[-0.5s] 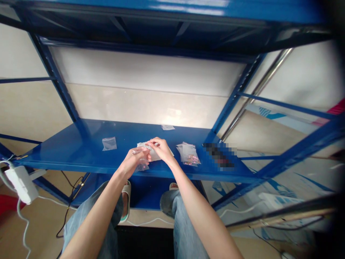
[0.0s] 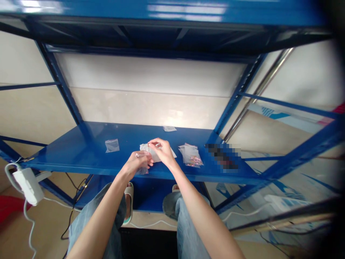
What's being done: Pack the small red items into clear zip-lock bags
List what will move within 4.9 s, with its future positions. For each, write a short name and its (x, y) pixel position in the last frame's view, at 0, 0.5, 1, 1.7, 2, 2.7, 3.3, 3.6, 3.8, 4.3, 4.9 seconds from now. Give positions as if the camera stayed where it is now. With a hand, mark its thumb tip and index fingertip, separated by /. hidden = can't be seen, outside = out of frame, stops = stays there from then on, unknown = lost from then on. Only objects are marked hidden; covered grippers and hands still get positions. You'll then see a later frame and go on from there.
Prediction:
clear zip-lock bag: (142, 163) (151, 161) (153, 160) (152, 162) (156, 163) (163, 170) (171, 174) (181, 174) (207, 150) (196, 145) (194, 153)
clear zip-lock bag: (112, 146) (112, 146) (112, 146) (112, 146) (112, 146) (112, 146) (112, 146) (112, 146) (112, 146) (112, 145) (153, 153)
left hand: (153, 155)/(153, 158) (157, 161)/(160, 157) (151, 149)/(153, 154) (148, 151)/(149, 156) (153, 152)/(154, 156) (160, 156)/(160, 159) (170, 164)/(167, 171) (170, 165)/(159, 175) (135, 143)/(134, 151) (112, 147)/(107, 140) (150, 152)/(147, 148)
right hand: (149, 145)/(148, 146) (156, 150)/(154, 152) (161, 151)/(161, 151) (156, 153)/(157, 160) (155, 154)/(155, 157) (160, 157)/(161, 163) (172, 161)/(169, 170) (184, 158)/(182, 162) (209, 143)/(207, 143) (195, 141)/(203, 136) (159, 149)/(159, 150)

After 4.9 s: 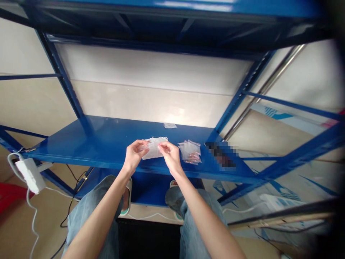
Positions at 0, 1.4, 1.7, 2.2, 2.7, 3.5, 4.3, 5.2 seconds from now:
clear zip-lock bag: (153, 148) (153, 151) (154, 158) (155, 153) (154, 155) hidden hidden (136, 147)
left hand: (150, 148)/(147, 144) (146, 144)/(146, 147) (156, 152)/(155, 150) (157, 152)/(154, 154) (156, 154)/(157, 150) (152, 159)/(159, 157) (154, 161)/(162, 157) (138, 144)/(139, 143)
right hand: (158, 145)/(158, 145) (162, 149)/(161, 151) (159, 148)/(158, 149) (158, 148)/(159, 145) (160, 152)/(155, 153) (154, 165)/(145, 163) (153, 166)/(148, 168) (149, 140)/(145, 140)

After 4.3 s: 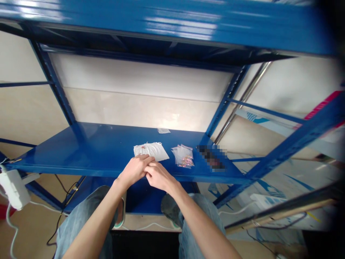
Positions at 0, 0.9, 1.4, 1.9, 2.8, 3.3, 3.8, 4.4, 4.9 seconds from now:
clear zip-lock bag: hidden (129, 153) (130, 154) (130, 154) (133, 162) stops
small red item: (143, 148) (143, 148) (136, 152) (125, 146) hidden hidden hidden hidden hidden
left hand: (147, 166)/(156, 162) (132, 150)/(133, 149) (133, 152)/(132, 153) (137, 152)/(136, 153) (141, 151)/(142, 152) stops
right hand: (147, 171)/(142, 174) (143, 145)/(139, 146) (137, 151)/(139, 152) (135, 143)/(133, 145) (141, 140)/(139, 140) (145, 144)/(141, 145) (142, 142)/(141, 142) (142, 146)/(139, 147) (136, 149)/(134, 150)

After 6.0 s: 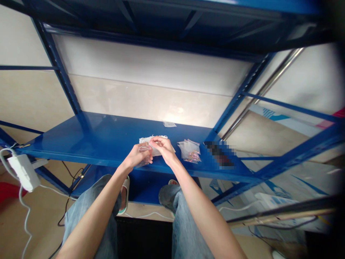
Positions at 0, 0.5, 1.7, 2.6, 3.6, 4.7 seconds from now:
clear zip-lock bag: (144, 155) (143, 154) (147, 159) (155, 153) (151, 143) (152, 148)
left hand: (155, 149)/(154, 152) (150, 145)/(150, 145) (159, 153)/(157, 158) (162, 158)/(160, 156) (146, 140)/(147, 143) (149, 141)/(148, 144)
right hand: (149, 142)/(149, 144) (150, 142)/(148, 143) (151, 148)/(151, 150) (164, 140)/(167, 136) (155, 146)/(156, 149) (157, 142)/(157, 147)

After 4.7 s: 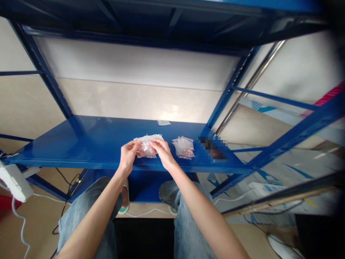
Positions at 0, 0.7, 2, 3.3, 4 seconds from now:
clear zip-lock bag: (146, 147) (143, 149) (148, 155) (176, 157) (193, 142)
left hand: (142, 141)/(142, 143) (142, 141)/(142, 144) (148, 148)/(148, 154) (160, 156)/(151, 169) (156, 154)/(148, 168)
right hand: (150, 141)/(151, 146) (144, 141)/(146, 145) (148, 144)/(150, 150) (176, 145)/(177, 151) (194, 135)/(195, 130)

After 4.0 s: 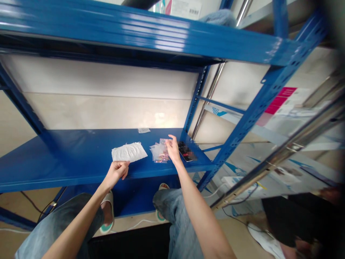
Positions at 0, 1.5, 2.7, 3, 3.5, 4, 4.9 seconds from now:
left hand: (129, 161)/(122, 175) (124, 245)/(126, 253) (124, 239)/(129, 243) (119, 234)/(126, 239) (113, 228)/(121, 231) (124, 230)/(128, 237) (127, 237)/(136, 240)
right hand: (166, 139)/(168, 134) (152, 212)/(143, 196) (140, 258)/outside (139, 246)/(128, 247) (146, 226)/(137, 235) (139, 232)/(133, 235) (148, 238)/(141, 240)

